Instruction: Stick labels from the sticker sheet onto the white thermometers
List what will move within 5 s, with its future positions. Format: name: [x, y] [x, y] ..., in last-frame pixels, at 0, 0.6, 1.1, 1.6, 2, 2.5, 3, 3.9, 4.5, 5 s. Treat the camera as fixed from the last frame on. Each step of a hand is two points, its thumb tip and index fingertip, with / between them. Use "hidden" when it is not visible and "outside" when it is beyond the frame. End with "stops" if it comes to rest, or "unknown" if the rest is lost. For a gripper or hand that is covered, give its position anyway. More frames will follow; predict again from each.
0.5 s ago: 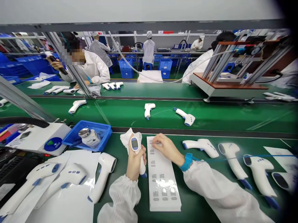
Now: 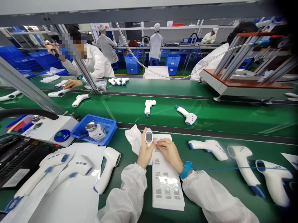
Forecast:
white thermometer with blue trim: [149, 141] [121, 156] outside [74, 207] [169, 166] [171, 164] [172, 165] [173, 166] [171, 161] [173, 161]
left hand: [155, 140]/[147, 128] [128, 148]/[117, 137] outside [101, 188]/[79, 174] [174, 164]/[163, 145] [173, 164]/[164, 145] [174, 164]/[164, 145] [168, 161]/[162, 146] [164, 152]/[163, 144] [163, 154]/[160, 141]
right hand: [157, 145]/[155, 147] [169, 180]/[175, 180] unknown

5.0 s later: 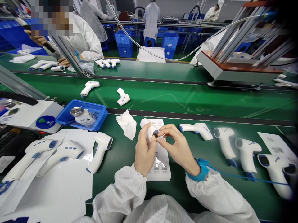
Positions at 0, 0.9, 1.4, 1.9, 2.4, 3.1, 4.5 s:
white thermometer with blue trim: [152, 136] [152, 143] [157, 93] [160, 84] stops
white thermometer with blue trim: [123, 97] [123, 97] [123, 97] [106, 79] [155, 116] [148, 152] [146, 148]
left hand: [153, 136]/[150, 125] [162, 151]/[156, 126] [125, 95]/[119, 89] [123, 89]/[120, 87] [144, 114]/[130, 95] [156, 143]/[145, 129] [156, 145]/[149, 130]
right hand: [158, 138]/[158, 136] [158, 130]/[158, 129] [163, 104]/[167, 94] [177, 116]/[177, 110] [148, 135]/[145, 127] [151, 187]/[147, 175] [156, 150]/[159, 155]

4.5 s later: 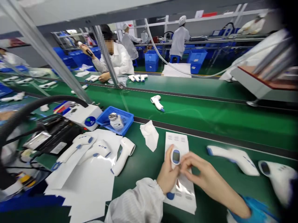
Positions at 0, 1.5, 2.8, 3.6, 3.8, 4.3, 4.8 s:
white thermometer with blue trim: [175, 165] [178, 165] [177, 164] [181, 155] [179, 154] [181, 164] [187, 166]
left hand: [182, 164]/[173, 145] [179, 161]/[173, 145] [176, 161]/[173, 146] [176, 154]/[174, 143] [175, 153]/[174, 143] [179, 156]/[176, 142] [185, 178]/[178, 145]
right hand: [183, 170]/[185, 176] [179, 152]/[179, 155] [180, 153]/[179, 154] [183, 154]/[185, 158] [181, 158]/[185, 156] [180, 154]/[183, 146] [182, 156]/[180, 147]

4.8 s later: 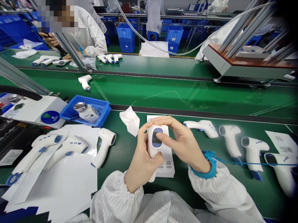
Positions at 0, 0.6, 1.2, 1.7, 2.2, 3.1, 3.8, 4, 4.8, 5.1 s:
white thermometer with blue trim: [155, 144] [148, 125] [165, 90] stops
white thermometer with blue trim: [203, 126] [203, 126] [207, 126] [163, 144] [165, 148] [155, 145] stops
left hand: [162, 153]/[154, 125] [150, 126]/[138, 112] [147, 132]/[149, 127] [164, 132]/[158, 120] [165, 141]/[153, 127] [161, 141]/[152, 126] [161, 142]/[152, 126] [161, 142]/[153, 126] [158, 139]/[152, 127] [156, 139]/[152, 128]
right hand: [157, 135]/[154, 126] [150, 136]/[149, 131] [191, 129]/[185, 119] [168, 158]/[158, 151] [171, 161]/[168, 159] [166, 167]/[167, 170] [158, 134]/[158, 135] stops

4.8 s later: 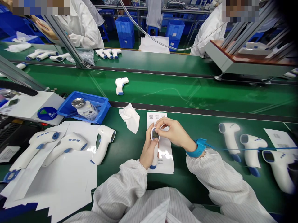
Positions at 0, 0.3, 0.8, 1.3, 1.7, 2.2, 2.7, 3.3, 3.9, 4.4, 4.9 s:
left hand: [157, 136]/[152, 124] [156, 136]/[152, 125] [154, 138]/[151, 125] [156, 137]/[151, 124] [158, 140]/[153, 124] [161, 145]/[153, 124] [160, 147]/[154, 124] [160, 146]/[153, 124] [158, 136]/[153, 124] stops
right hand: [157, 130]/[157, 131] [158, 130]/[157, 132] [156, 128]/[157, 130] [164, 125]/[163, 124] [157, 135]/[159, 136] [156, 137]/[158, 135] [157, 134]/[158, 132] [157, 133]/[158, 132] [158, 134]/[158, 132] [157, 129]/[158, 126] [157, 129]/[158, 127]

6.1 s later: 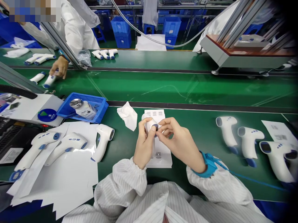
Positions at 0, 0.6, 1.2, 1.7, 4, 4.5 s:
white thermometer with blue trim: [152, 129] [156, 131] [162, 85] [120, 88] stops
white thermometer with blue trim: [104, 139] [104, 139] [104, 139] [119, 135] hidden hidden
left hand: [153, 125]/[152, 120] [163, 143]/[154, 115] [132, 131]/[124, 116] [125, 134]/[111, 119] unknown
right hand: [158, 132]/[161, 127] [153, 129]/[154, 122] [159, 98]/[163, 94] [150, 132]/[147, 130] unknown

